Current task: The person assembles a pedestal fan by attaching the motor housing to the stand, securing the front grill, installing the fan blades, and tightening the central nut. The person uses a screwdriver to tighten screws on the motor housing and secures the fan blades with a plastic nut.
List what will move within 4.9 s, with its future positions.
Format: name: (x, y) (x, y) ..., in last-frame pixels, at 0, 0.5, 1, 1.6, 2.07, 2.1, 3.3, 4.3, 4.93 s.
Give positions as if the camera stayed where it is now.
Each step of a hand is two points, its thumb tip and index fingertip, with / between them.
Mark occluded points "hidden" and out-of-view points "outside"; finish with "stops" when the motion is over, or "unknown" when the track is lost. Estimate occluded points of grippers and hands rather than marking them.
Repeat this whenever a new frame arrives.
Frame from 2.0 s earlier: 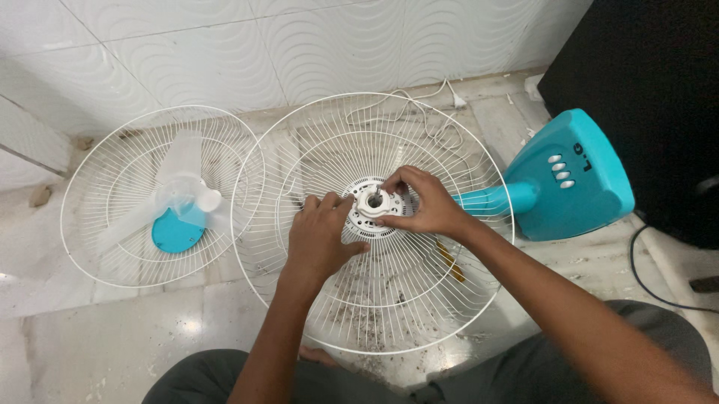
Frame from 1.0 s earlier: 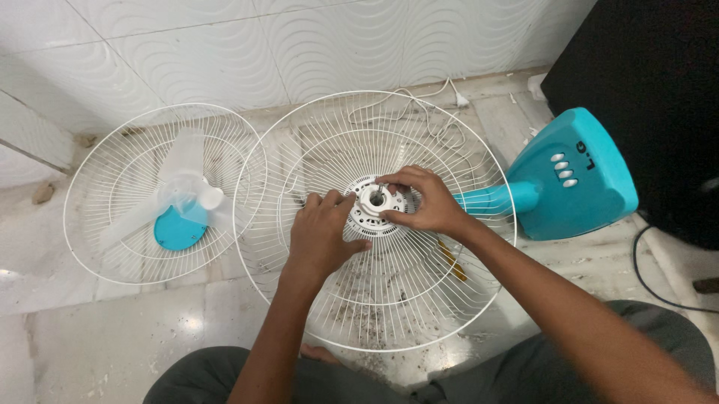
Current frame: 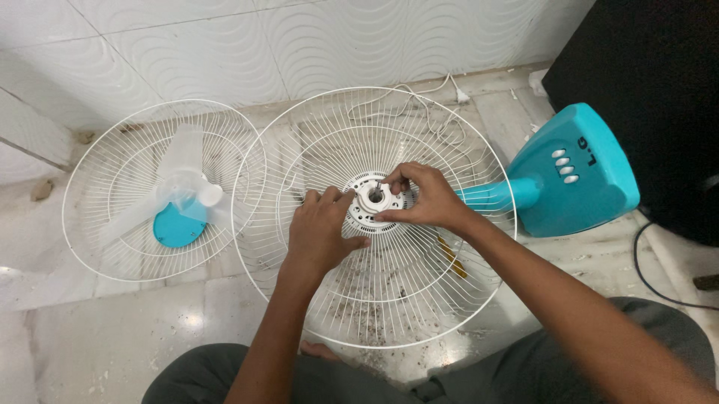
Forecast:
left hand: (367, 249)/(351, 195) (367, 249)/(355, 189) (367, 249)/(355, 180) (369, 249)/(349, 181) stops
right hand: (380, 222)/(385, 190) (381, 219)/(390, 192) (378, 222)/(397, 195) (378, 225)/(383, 183) (377, 233)/(373, 179) (377, 234)/(372, 180) (378, 225)/(379, 185) (378, 222)/(382, 184) (377, 220)/(395, 191)

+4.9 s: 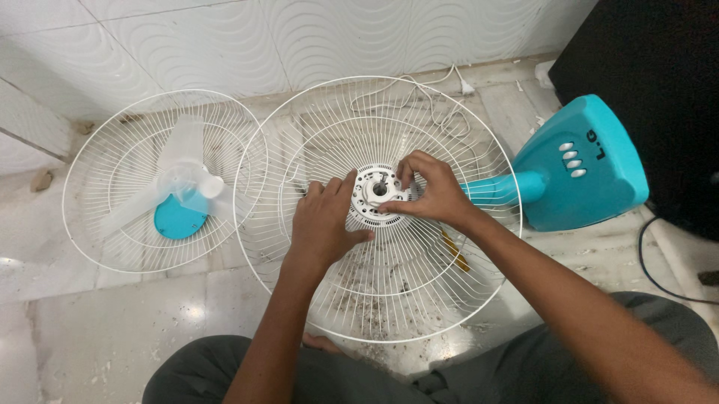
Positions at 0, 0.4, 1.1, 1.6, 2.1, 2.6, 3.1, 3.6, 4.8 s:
right hand: (380, 213)/(398, 184) (380, 215)/(391, 181) (383, 216)/(390, 181) (382, 227)/(378, 178) (382, 216)/(393, 186) (379, 224)/(378, 176) (379, 218)/(383, 176) (379, 214)/(405, 192) (378, 217)/(400, 189)

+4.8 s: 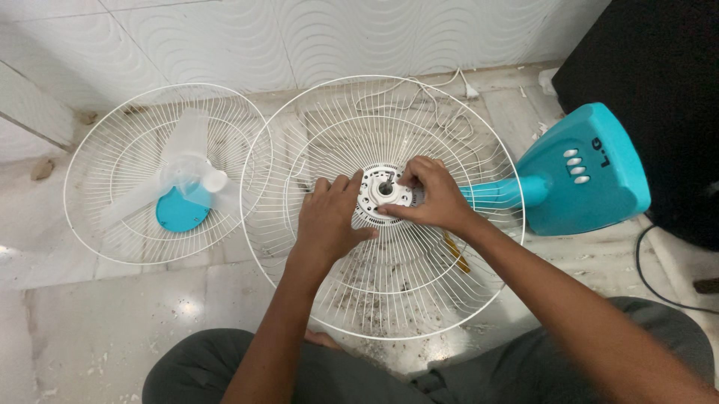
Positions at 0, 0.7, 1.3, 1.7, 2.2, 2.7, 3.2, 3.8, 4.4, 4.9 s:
left hand: (375, 241)/(358, 175) (375, 241)/(359, 174) (374, 241)/(357, 174) (373, 239)/(358, 176) (376, 207)/(361, 186) (364, 197)/(357, 193) (366, 203)/(358, 191) (380, 214)/(359, 191) (375, 210)/(359, 191) (364, 198)/(360, 192)
right hand: (383, 217)/(405, 190) (381, 219)/(403, 189) (390, 218)/(410, 200) (393, 212)/(397, 194) (388, 220)/(381, 176) (383, 220)/(391, 185) (374, 218)/(393, 188) (375, 238)/(363, 171) (373, 234)/(371, 166) (378, 220)/(395, 176)

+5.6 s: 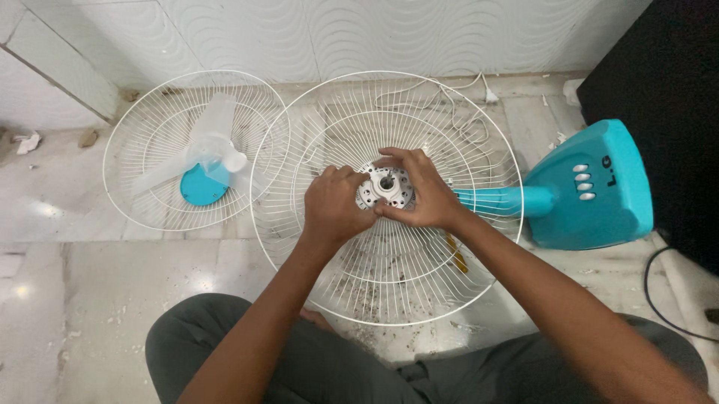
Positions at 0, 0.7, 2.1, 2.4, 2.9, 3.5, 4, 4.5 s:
left hand: (381, 203)/(364, 181) (394, 202)/(362, 153) (381, 195)/(373, 167) (369, 208)/(372, 165) (265, 156)/(250, 145) (258, 155)/(277, 157) stops
right hand: (377, 214)/(381, 152) (369, 234)/(368, 162) (369, 209)/(381, 152) (382, 200)/(377, 169) (385, 196)/(385, 165) (382, 192)/(381, 170) (373, 188)/(390, 169) (368, 180)/(395, 168)

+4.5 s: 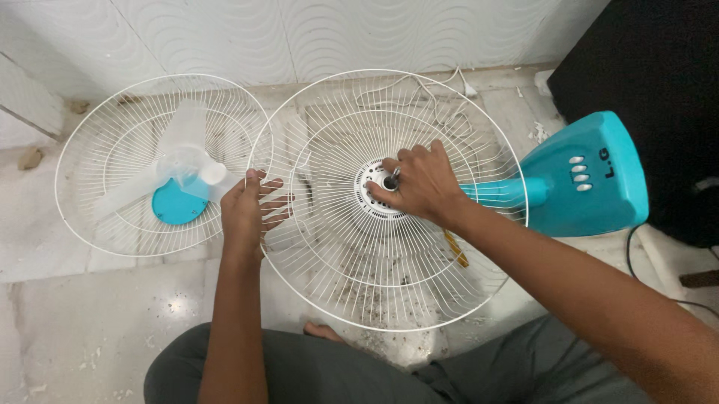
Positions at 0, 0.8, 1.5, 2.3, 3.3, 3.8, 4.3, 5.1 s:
right hand: (368, 187)/(391, 173) (398, 203)/(396, 171) (395, 210)/(403, 177) (372, 200)/(400, 170) (403, 196)/(376, 176) (395, 207)/(382, 183) (411, 196)/(379, 178) (404, 210)/(382, 184)

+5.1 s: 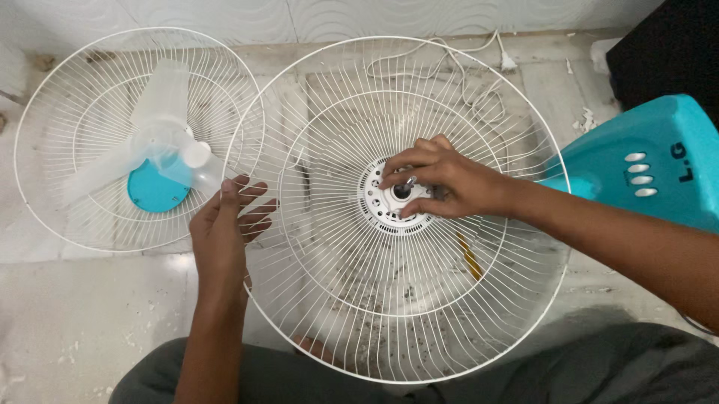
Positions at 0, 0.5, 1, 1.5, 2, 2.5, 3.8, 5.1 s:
white plastic lock nut: (401, 192) (397, 196) (384, 188) (384, 190) (390, 190) (389, 199) (402, 188) (402, 188)
white wire rear fan grill: (397, 203) (394, 204) (385, 198) (385, 201) (390, 199) (392, 196) (387, 196) (399, 173)
teal fan stand with motor: (635, 172) (635, 172) (635, 172) (635, 172) (635, 172) (635, 172) (652, 182) (618, 193)
left hand: (228, 181)/(251, 180) (229, 182)/(253, 180) (220, 179)/(245, 180) (222, 182)/(246, 181) (228, 185)/(251, 185) (243, 182)/(262, 181) (244, 214)/(264, 174) (212, 177)/(243, 173)
right hand: (408, 225)/(383, 192) (402, 221)/(385, 181) (383, 214)/(381, 178) (380, 215)/(382, 178) (378, 214)/(386, 178) (377, 220)/(381, 175) (560, 179)/(533, 186) (557, 199)/(517, 196)

